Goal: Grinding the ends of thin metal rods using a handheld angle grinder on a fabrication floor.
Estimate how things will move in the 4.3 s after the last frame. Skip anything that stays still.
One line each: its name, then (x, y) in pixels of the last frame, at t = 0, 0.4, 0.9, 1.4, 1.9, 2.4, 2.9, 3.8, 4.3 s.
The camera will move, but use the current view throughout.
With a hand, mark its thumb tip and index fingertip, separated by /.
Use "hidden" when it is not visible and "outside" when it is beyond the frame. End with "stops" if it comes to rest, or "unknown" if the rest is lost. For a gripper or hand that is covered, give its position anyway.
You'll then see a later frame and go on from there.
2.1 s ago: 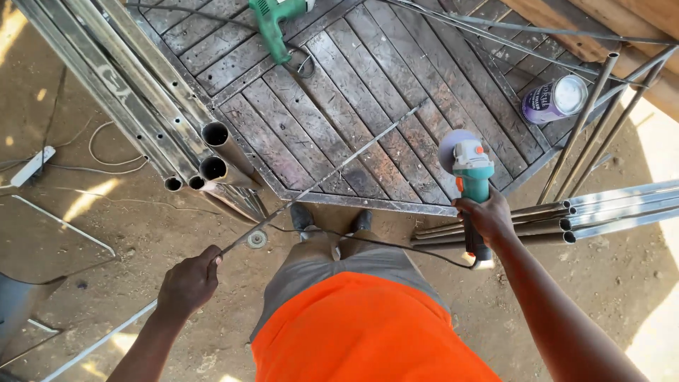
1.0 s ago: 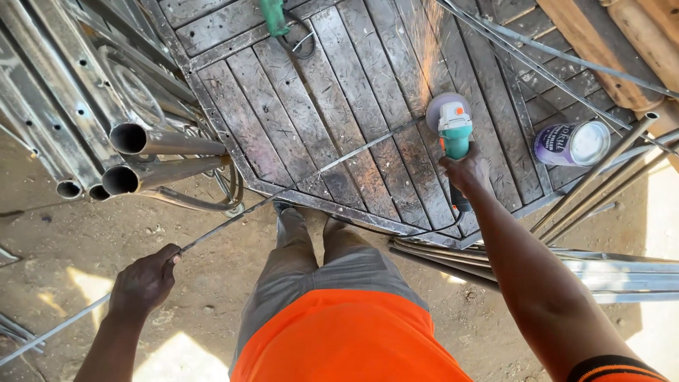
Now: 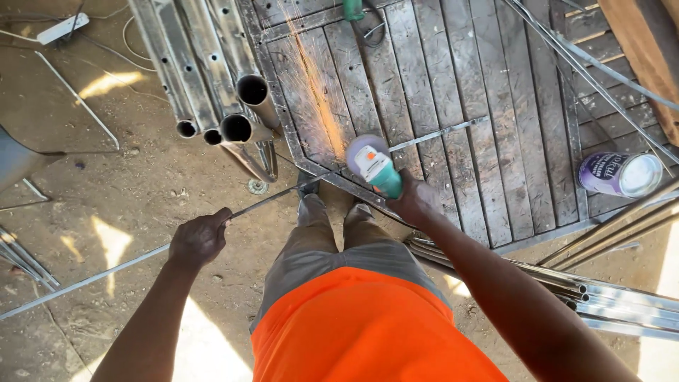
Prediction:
teal angle grinder: (386, 180) (351, 190) (442, 156) (441, 158) (411, 174) (464, 154) (491, 150) (450, 166) (472, 168)
long thin metal rod: (260, 203) (262, 203) (268, 204) (270, 211) (275, 210) (279, 213) (286, 210) (300, 198) (307, 206)
left hand: (221, 225)/(227, 222) (221, 226)/(228, 223) (222, 232)/(228, 227) (223, 238)/(229, 235) (222, 245)/(231, 240) (224, 249)/(234, 243) (229, 249)/(235, 245) (234, 253)/(236, 244) (240, 262)/(245, 255)
right hand: (388, 202)/(397, 182) (356, 210)/(367, 189) (432, 178)/(450, 166) (431, 182)/(449, 167) (406, 199)/(419, 182) (455, 176)/(474, 156) (476, 166)/(497, 157) (446, 185)/(462, 169) (457, 181)/(466, 171)

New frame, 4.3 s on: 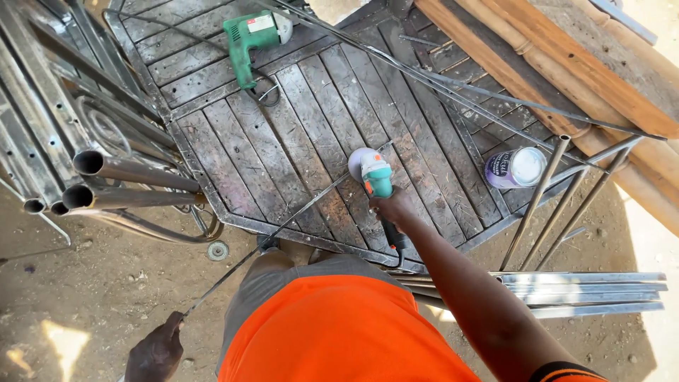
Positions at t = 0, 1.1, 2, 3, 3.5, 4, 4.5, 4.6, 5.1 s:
teal angle grinder: (381, 191) (389, 187) (393, 180) (326, 240) (327, 243) (340, 236) (326, 244) (337, 238) (331, 241)
long thin metal rod: (244, 259) (250, 255) (248, 265) (245, 267) (232, 272) (234, 280) (236, 278) (236, 279) (242, 271)
left hand: (175, 330)/(182, 322) (180, 323)/(182, 324) (185, 326)/(185, 327) (192, 320)/(197, 319) (189, 318)/(193, 313) (203, 315)/(205, 313) (209, 309)/(212, 310) (210, 308)/(213, 308) (214, 304)/(217, 301)
right hand: (369, 205)/(379, 195) (376, 198)/(380, 195) (379, 190)/(381, 190) (320, 259)/(323, 249) (318, 260)/(327, 248) (327, 248)/(334, 243) (315, 262)/(324, 252) (328, 251)/(335, 244) (320, 256)/(328, 249)

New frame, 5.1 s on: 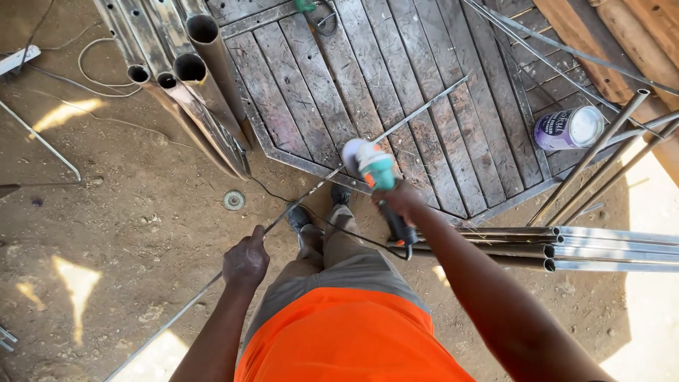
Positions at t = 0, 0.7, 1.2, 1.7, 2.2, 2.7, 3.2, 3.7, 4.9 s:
teal angle grinder: (383, 185) (389, 188) (390, 189) (392, 184) (388, 192) (389, 187) (374, 180) (362, 188) (371, 165)
long thin metal rod: (287, 210) (294, 210) (297, 206) (300, 206) (303, 204) (303, 203) (298, 203) (296, 201) (295, 198)
left hand: (261, 239)/(262, 238) (276, 228)/(278, 230) (281, 219)/(282, 222) (286, 219)/(288, 221) (288, 217)/(292, 218) (291, 215)/(289, 219) (292, 210)/(292, 220) (293, 205)/(295, 215) (291, 206)/(286, 210)
right hand: (372, 199)/(378, 194) (376, 202)/(381, 196) (379, 203)/(384, 197) (382, 199)/(386, 195) (374, 210)/(381, 203) (382, 207)/(392, 191) (373, 201)/(384, 180) (367, 208)/(373, 189) (370, 188)/(383, 169)

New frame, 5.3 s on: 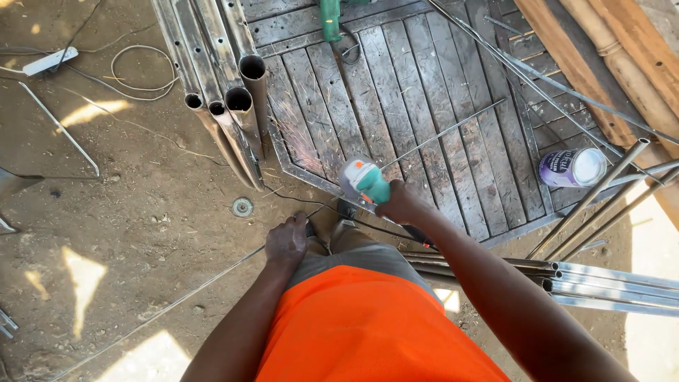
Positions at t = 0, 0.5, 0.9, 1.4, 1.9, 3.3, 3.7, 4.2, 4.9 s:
teal angle grinder: (378, 191) (387, 186) (386, 192) (381, 208) (362, 215) (408, 183) (412, 182) (489, 156) (489, 218)
long thin metal rod: (308, 216) (305, 220) (303, 225) (293, 224) (296, 222) (294, 228) (291, 225) (305, 228) (352, 205)
left hand: (303, 223)/(299, 226) (302, 226)/(298, 228) (305, 230)/(297, 234) (297, 221)/(299, 232) (299, 224)/(299, 237) (283, 239)/(279, 245) (269, 244)/(266, 249) (276, 251)/(271, 255) (306, 225)/(298, 232)
right hand: (376, 216)/(389, 195) (385, 209)/(398, 200) (382, 217)/(397, 198) (375, 231)/(389, 212) (362, 237)/(375, 216) (401, 209)/(415, 190) (404, 206)/(419, 187) (472, 163)/(490, 163) (467, 223)/(478, 221)

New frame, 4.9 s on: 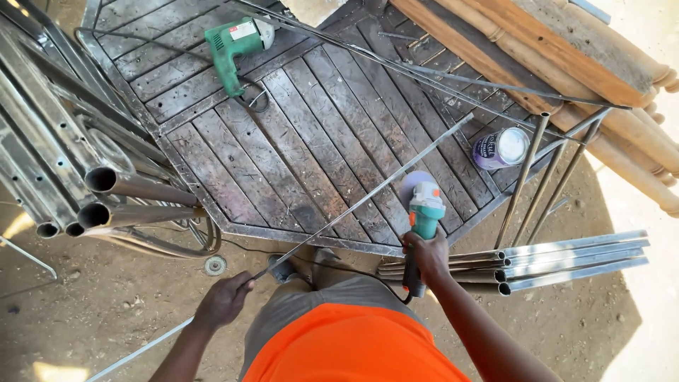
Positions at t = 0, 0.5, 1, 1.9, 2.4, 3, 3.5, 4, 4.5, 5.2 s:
teal angle grinder: (423, 226) (437, 228) (446, 233) (441, 228) (397, 226) (357, 270) (371, 291) (382, 275) (394, 234) (362, 230)
long thin metal rod: (297, 246) (310, 216) (311, 217) (324, 201) (300, 216) (276, 236) (273, 247) (277, 264) (270, 260) (269, 259)
left hand: (253, 282)/(248, 291) (313, 220)/(313, 223) (306, 219)/(305, 220) (345, 213)/(335, 199) (194, 270)/(188, 270) (180, 282)/(179, 306) (150, 335)/(130, 366) (163, 343)/(162, 346) (165, 333)/(162, 343) (165, 333)/(158, 350)
right hand: (403, 237)/(415, 231) (416, 240)/(429, 237) (425, 244)/(436, 241) (419, 241)/(430, 240) (375, 241)/(391, 235) (336, 284)/(352, 279) (348, 303)/(365, 294) (361, 286)/(376, 278) (381, 249)/(395, 237) (356, 250)/(369, 233)

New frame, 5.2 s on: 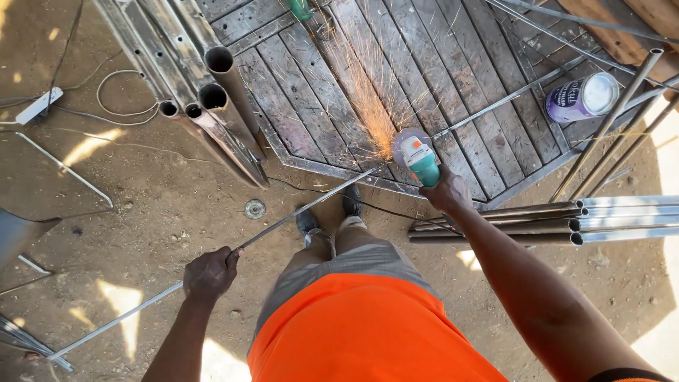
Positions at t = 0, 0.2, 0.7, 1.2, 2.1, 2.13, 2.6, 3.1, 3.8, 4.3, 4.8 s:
teal angle grinder: (426, 171) (413, 177) (361, 213) (337, 225) (335, 219) (334, 219) (351, 208) (364, 204) (358, 209) (352, 207) (393, 188)
left hand: (235, 251)/(227, 267) (236, 251)/(227, 266) (230, 248)/(224, 263) (237, 243)/(230, 255) (244, 243)/(237, 254) (243, 242)/(237, 253) (247, 241)/(240, 253) (241, 246)/(234, 258) (247, 244)/(245, 254) (247, 237)/(243, 249) (252, 238)/(247, 247)
right hand: (419, 190)/(433, 175) (409, 196)/(422, 180) (363, 231)/(372, 212) (342, 244)/(350, 223) (339, 239)/(347, 219) (340, 239)/(348, 218) (350, 232)/(362, 206) (359, 227)/(373, 202) (354, 230)/(369, 206) (348, 229)/(363, 206) (388, 211)/(404, 195)

